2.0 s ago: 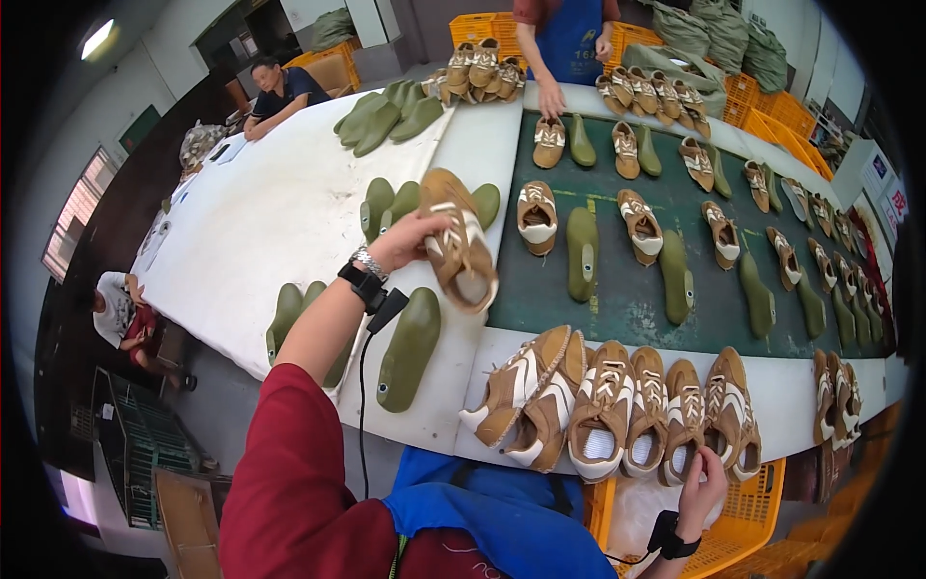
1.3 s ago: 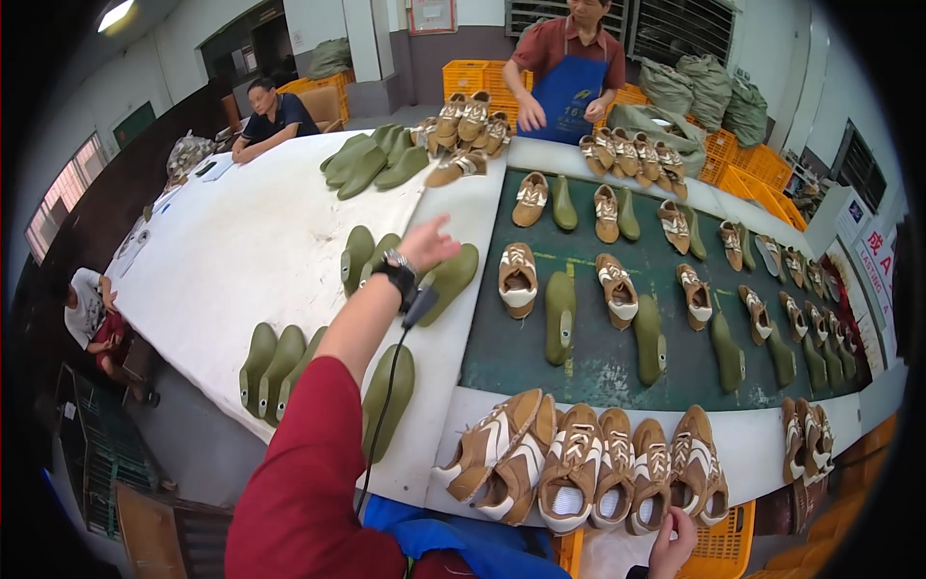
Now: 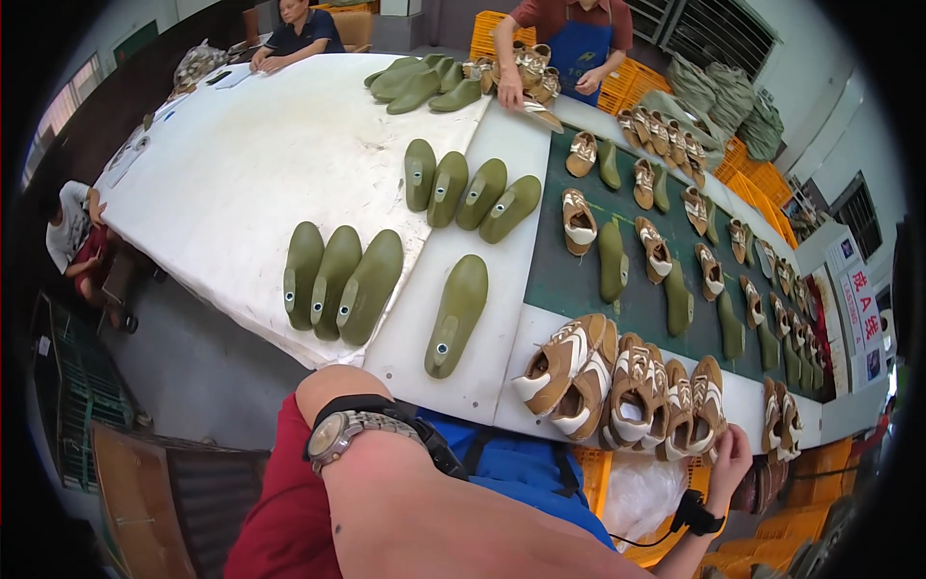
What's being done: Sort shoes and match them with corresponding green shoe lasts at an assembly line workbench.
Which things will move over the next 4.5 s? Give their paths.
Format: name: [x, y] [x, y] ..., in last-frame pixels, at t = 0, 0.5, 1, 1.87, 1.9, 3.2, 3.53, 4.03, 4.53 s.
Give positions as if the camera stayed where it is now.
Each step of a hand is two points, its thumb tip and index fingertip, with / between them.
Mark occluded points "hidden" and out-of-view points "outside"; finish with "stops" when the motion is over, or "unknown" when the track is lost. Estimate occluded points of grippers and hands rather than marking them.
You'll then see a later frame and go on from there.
brown sneaker with white stripes: [558, 362] [558, 362] [558, 362] [558, 362] [558, 362] [558, 362] [542, 331] [544, 332] [524, 348]
green shoe last: [456, 314] [456, 314] [462, 311] [496, 313] stops
right hand: [729, 435]/[728, 428] [644, 505]/[640, 507] [578, 486]/[583, 487] [579, 486]/[584, 484] [580, 486]/[585, 484] [590, 489]/[597, 484] [695, 449]/[697, 441] [573, 382]/[589, 346] [619, 439]/[637, 414]

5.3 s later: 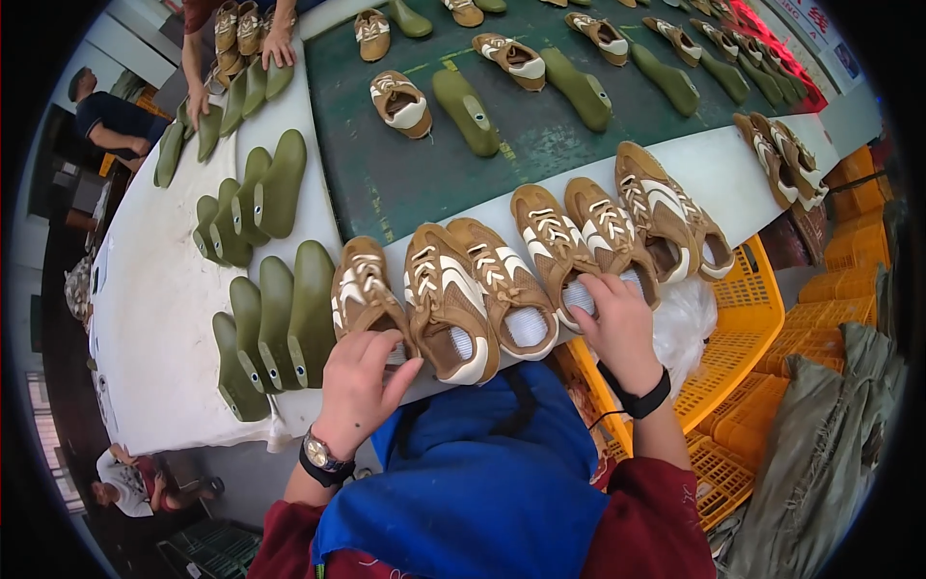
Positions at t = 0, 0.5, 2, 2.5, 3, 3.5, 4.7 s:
brown sneaker with white stripes: [365, 297] [363, 319] stops
brown sneaker with white stripes: [349, 318] [349, 299] hidden hidden hidden hidden hidden
brown sneaker with white stripes: [557, 249] [568, 243] [360, 348] [396, 352] [360, 345] [364, 352] [368, 325]
brown sneaker with white stripes: [611, 239] [618, 230] [629, 251] stops
left hand: [418, 364]/[401, 343] [425, 362]/[413, 343] [370, 372]/[343, 343] [370, 364]/[360, 328] [388, 381]/[367, 357] [377, 373]/[375, 369] [403, 385]/[397, 380]
right hand: [578, 312]/[586, 282] [593, 323]/[596, 307] [409, 366]/[377, 353] [439, 386]/[424, 387] [421, 348]/[403, 348] [410, 360]/[399, 347] [418, 350]/[398, 337]

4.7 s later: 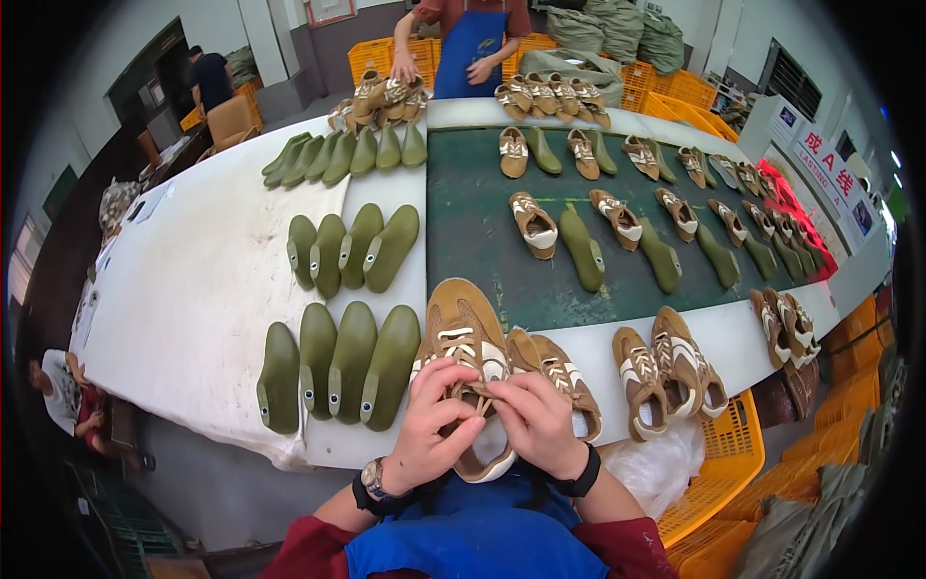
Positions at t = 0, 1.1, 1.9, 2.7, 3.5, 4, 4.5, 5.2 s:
brown sneaker with white stripes: [470, 373] [572, 367] stops
green shoe last: [391, 366] [390, 364] [455, 257] [484, 257] stops
left hand: [479, 424]/[475, 420] [377, 405]/[365, 366] [442, 266]/[433, 244] [452, 282]/[441, 248] [358, 386]/[341, 356] unknown
right hand: [498, 402]/[495, 386] [556, 412]/[578, 400] [554, 415]/[575, 406] [547, 413]/[568, 404] [558, 405]/[579, 395] [555, 406]/[574, 395] stops

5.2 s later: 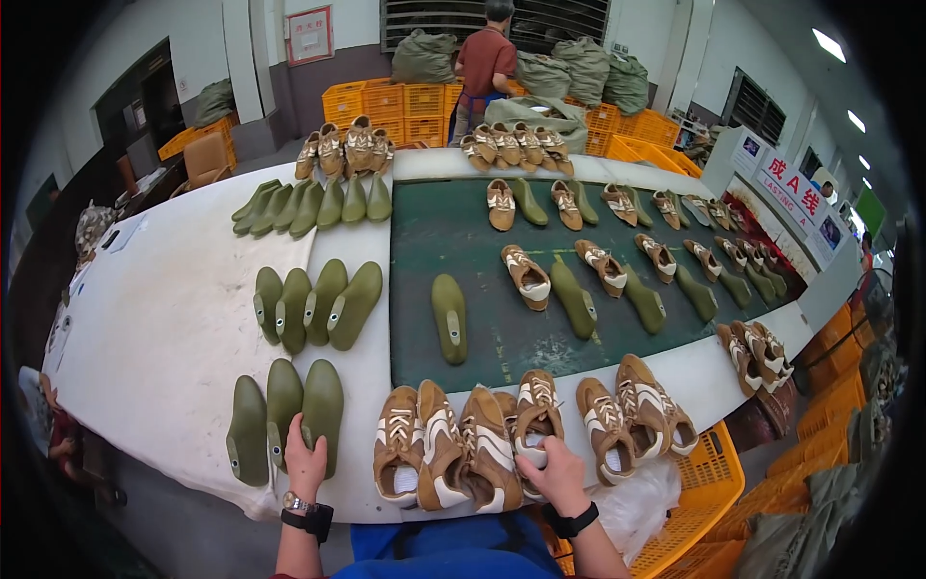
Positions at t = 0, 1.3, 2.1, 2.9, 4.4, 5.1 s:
brown sneaker with white stripes: [538, 423] [542, 421] [543, 419] [536, 416] [545, 415] [549, 402]
green shoe last: [321, 414] [322, 416] [323, 416] [318, 417] [328, 399] [408, 325]
left hand: [320, 440]/[299, 414] [319, 442]/[299, 414] [319, 441]/[300, 414] [318, 442]/[296, 415] [317, 417]/[305, 387] [399, 333]/[393, 308]

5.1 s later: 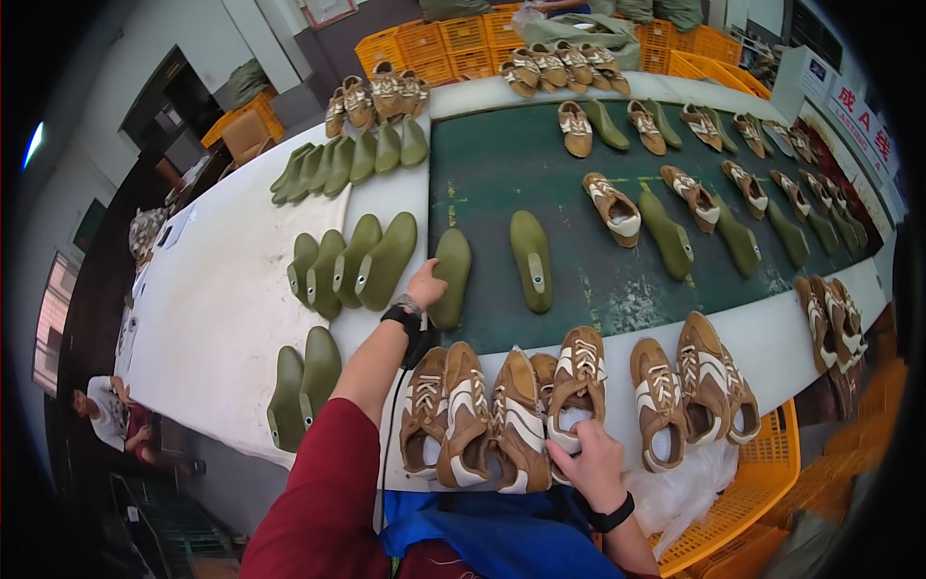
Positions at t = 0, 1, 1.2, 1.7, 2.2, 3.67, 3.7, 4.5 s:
brown sneaker with white stripes: hidden [552, 387] [552, 387] [552, 387] [585, 384] [438, 414] [446, 414] [565, 412]
brown sneaker with white stripes: [577, 388] [466, 242] [470, 236] [500, 233] stops
green shoe last: [450, 276] [373, 383] [374, 388] [373, 384] [374, 385] [375, 394] stops
left hand: [441, 286]/[435, 258] [373, 426]/[361, 400] [373, 431]/[361, 405] [367, 411]/[355, 384] [382, 420]/[363, 390] [405, 448]/[381, 424] [406, 447]/[382, 422] [460, 462]/[463, 426]
right hand: [550, 444]/[574, 436] [475, 268]/[475, 255] [484, 274]/[484, 250] [591, 411]/[583, 387] [582, 443]/[589, 426] [446, 469]/[426, 465] [450, 472]/[431, 470] [646, 429]/[646, 408]

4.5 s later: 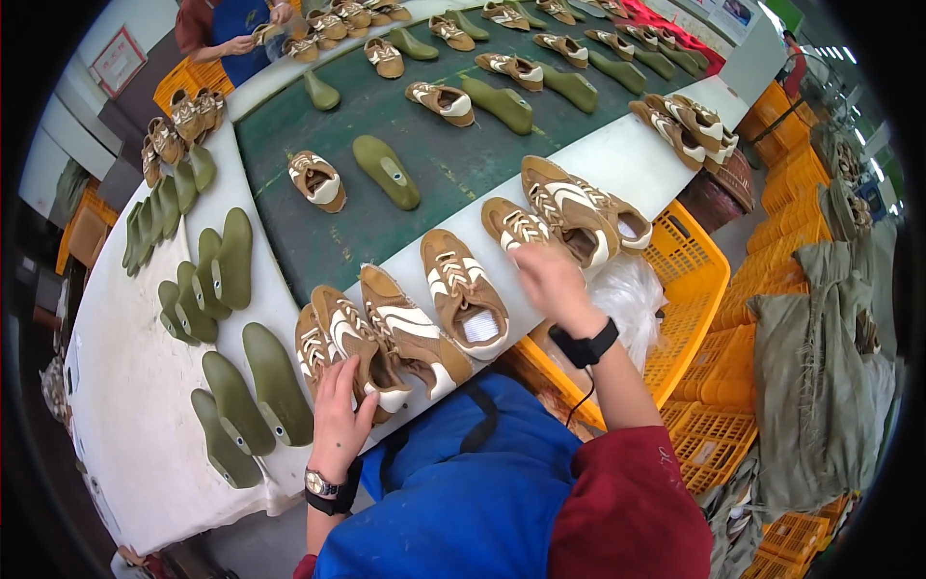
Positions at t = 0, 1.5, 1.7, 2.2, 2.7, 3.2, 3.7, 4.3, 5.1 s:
brown sneaker with white stripes: [357, 347] [356, 353] [361, 358] [335, 343] hidden hidden hidden hidden hidden
brown sneaker with white stripes: [518, 236] [482, 273] stops
brown sneaker with white stripes: [618, 216] [566, 171] [363, 224] [255, 391] [317, 386] [307, 419] [308, 417] [320, 410] [336, 375]
left hand: [374, 397]/[353, 360] [365, 406]/[343, 367] [358, 399]/[308, 351] [286, 430]/[284, 390] [345, 390]/[328, 354] [344, 419]/[315, 396] [330, 415]/[299, 393] [332, 418]/[304, 398] [315, 414]/[311, 396]
right hand: [526, 275]/[513, 256] [586, 211]/[594, 214] [437, 316]/[447, 306] [321, 443]/[319, 430] [356, 405]/[339, 390] [335, 421]/[314, 416] [344, 421]/[319, 421] [367, 411]/[340, 399] [374, 425]/[363, 430]

